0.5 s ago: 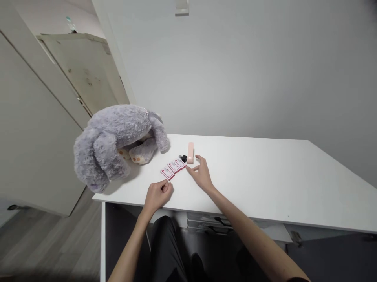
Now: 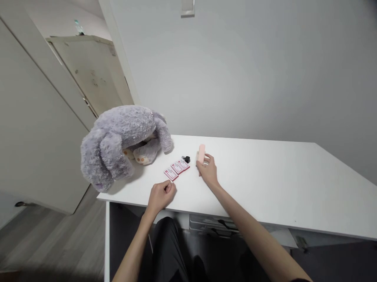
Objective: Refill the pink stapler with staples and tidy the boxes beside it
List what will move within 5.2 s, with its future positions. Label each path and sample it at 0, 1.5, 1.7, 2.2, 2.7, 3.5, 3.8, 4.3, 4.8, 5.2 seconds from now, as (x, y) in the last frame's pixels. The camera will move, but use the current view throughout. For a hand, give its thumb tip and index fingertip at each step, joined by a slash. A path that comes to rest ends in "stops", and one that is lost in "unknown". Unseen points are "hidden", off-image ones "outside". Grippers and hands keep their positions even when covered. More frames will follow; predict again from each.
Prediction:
pink stapler: (201, 155) (235, 183) (234, 183) (233, 185) (233, 184) (237, 190) (241, 187) (243, 186) (244, 187) (247, 188)
red and white staple box: (171, 174) (171, 174) (171, 174) (171, 174) (171, 174) (171, 174) (171, 174) (171, 174) (174, 170) (183, 177)
left hand: (173, 186)/(165, 193) (228, 185)/(227, 182) (228, 186)/(226, 185) (229, 188)/(224, 189) (231, 190)/(227, 188) (234, 197)/(231, 189) (230, 193)/(228, 184) (231, 190)/(229, 180) (187, 175)/(178, 164) (192, 184)/(180, 168)
right hand: (198, 162)/(205, 155) (244, 186)/(235, 179) (243, 186)/(234, 179) (233, 188)/(232, 182) (235, 187)/(231, 182) (259, 179)/(254, 174) (271, 181)/(270, 176) (269, 182)/(267, 179) (277, 188)/(274, 194) (225, 198)/(225, 205)

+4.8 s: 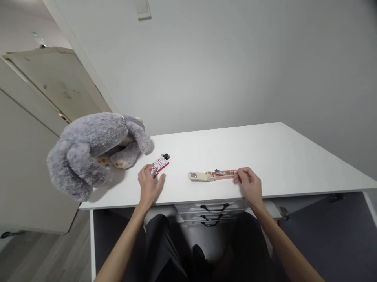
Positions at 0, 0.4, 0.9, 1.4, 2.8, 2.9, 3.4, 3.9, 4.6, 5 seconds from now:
red and white staple box: (153, 172) (162, 177) (178, 182) (171, 179) (180, 176) (180, 176) (179, 176) (179, 178) (181, 175) (182, 176)
left hand: (163, 174)/(154, 165) (167, 181)/(155, 169) (180, 189)/(174, 173) (173, 183)/(167, 176) (173, 183)/(176, 179) (172, 182)/(175, 178) (172, 183)/(173, 177) (174, 183)/(173, 181) (167, 181)/(167, 183) (166, 180)/(170, 179)
right hand: (237, 170)/(237, 175) (192, 187)/(196, 194) (180, 180)/(178, 180) (178, 184)/(181, 181) (188, 177)/(186, 176) (188, 177)/(186, 176) (186, 177)/(186, 178) (186, 177)/(186, 179) (188, 175)/(190, 175) (189, 175)/(191, 175)

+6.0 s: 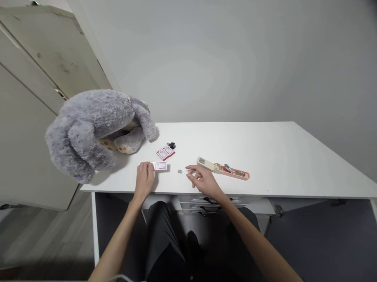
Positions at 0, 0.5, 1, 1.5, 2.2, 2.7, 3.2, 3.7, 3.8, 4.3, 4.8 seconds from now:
pink stapler: (223, 168) (223, 168) (223, 168) (223, 168) (225, 166) (224, 166) (224, 167) (228, 167) (228, 168) (222, 165) (212, 164)
strip of metal staples: (180, 171) (179, 172) (223, 160) (226, 160) (231, 163) (229, 163) (228, 164) hidden hidden hidden hidden
left hand: (152, 164)/(155, 169) (149, 162)/(146, 161) (201, 167)/(202, 165) (226, 162)/(222, 164) (202, 156)/(199, 151) (203, 158)/(205, 157) (203, 157)/(204, 158) (209, 164)/(206, 158) (211, 167)/(207, 159) (212, 171)/(209, 163) (212, 171)/(208, 164)
right hand: (188, 175)/(185, 169) (180, 173)/(180, 173) (225, 162)/(221, 162) (227, 165)/(223, 162) (236, 163)/(233, 164) (233, 165)/(230, 166) (231, 167)/(229, 166) (247, 171)/(247, 165) (247, 169)/(247, 162) (226, 162)/(225, 153) (212, 165)/(209, 156)

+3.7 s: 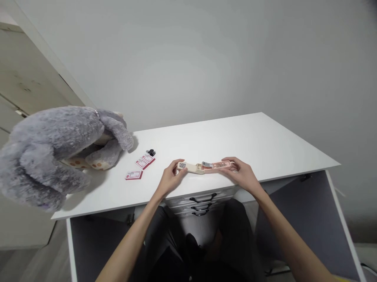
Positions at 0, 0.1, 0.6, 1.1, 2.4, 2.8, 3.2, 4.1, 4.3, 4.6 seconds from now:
pink stapler: (204, 168) (204, 168) (198, 167) (189, 168) (204, 163) stops
red and white staple box: (134, 175) (134, 175) (134, 175) (134, 175) hidden hidden hidden (178, 174) (175, 173) (182, 170)
red and white staple box: (143, 162) (143, 162) (143, 162) (143, 162) (149, 166) (173, 168) (177, 169) (186, 171) (184, 170) (191, 168)
red and white staple box: (148, 158) (148, 158) (148, 158) (148, 158) (154, 163) (179, 166) (184, 165) (197, 168) (201, 173) (201, 173)
left hand: (187, 168)/(184, 162) (188, 170)/(186, 163) (190, 174)/(187, 167) (189, 174)/(187, 167) (156, 174)/(154, 163) (175, 178)/(178, 168) (181, 175)/(181, 163) (187, 181)/(184, 162) (185, 178)/(180, 160) (193, 178)/(189, 158)
right hand: (220, 168)/(222, 162) (219, 167)/(220, 160) (199, 164)/(198, 155) (188, 168)/(185, 160) (203, 167)/(208, 168) (202, 165)/(205, 159) (203, 163)/(205, 159) (203, 164)/(204, 160) (208, 161)/(207, 159) (208, 160)/(208, 159)

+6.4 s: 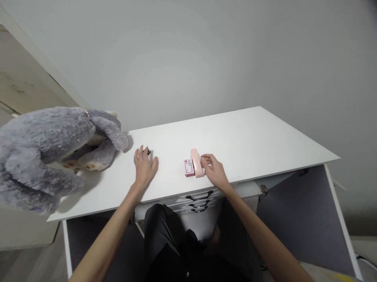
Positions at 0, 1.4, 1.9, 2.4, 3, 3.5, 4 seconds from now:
pink stapler: (197, 162) (197, 162) (197, 162) (197, 163) (207, 160) (229, 151) (250, 145)
red and white staple box: (188, 166) (188, 166) (188, 166) (189, 167) (200, 164) (222, 156) (244, 150)
red and white staple box: (190, 173) (190, 173) (190, 173) (192, 174) (203, 170) (223, 161) (244, 156)
red and white staple box: (190, 175) (190, 175) (190, 175) (189, 179) (200, 174) (221, 165) (243, 159)
small black keys: (148, 152) (186, 158) (186, 158) (185, 159) (192, 156) (212, 148) (233, 143)
left hand: (157, 158)/(151, 148) (174, 166)/(179, 152) (150, 162)/(150, 155) stops
right hand: (201, 159)/(201, 159) (201, 159)/(201, 159) (172, 194)/(164, 191) (161, 171)/(166, 159) (173, 166)/(178, 155) (193, 157)/(198, 147) (216, 150)/(216, 142)

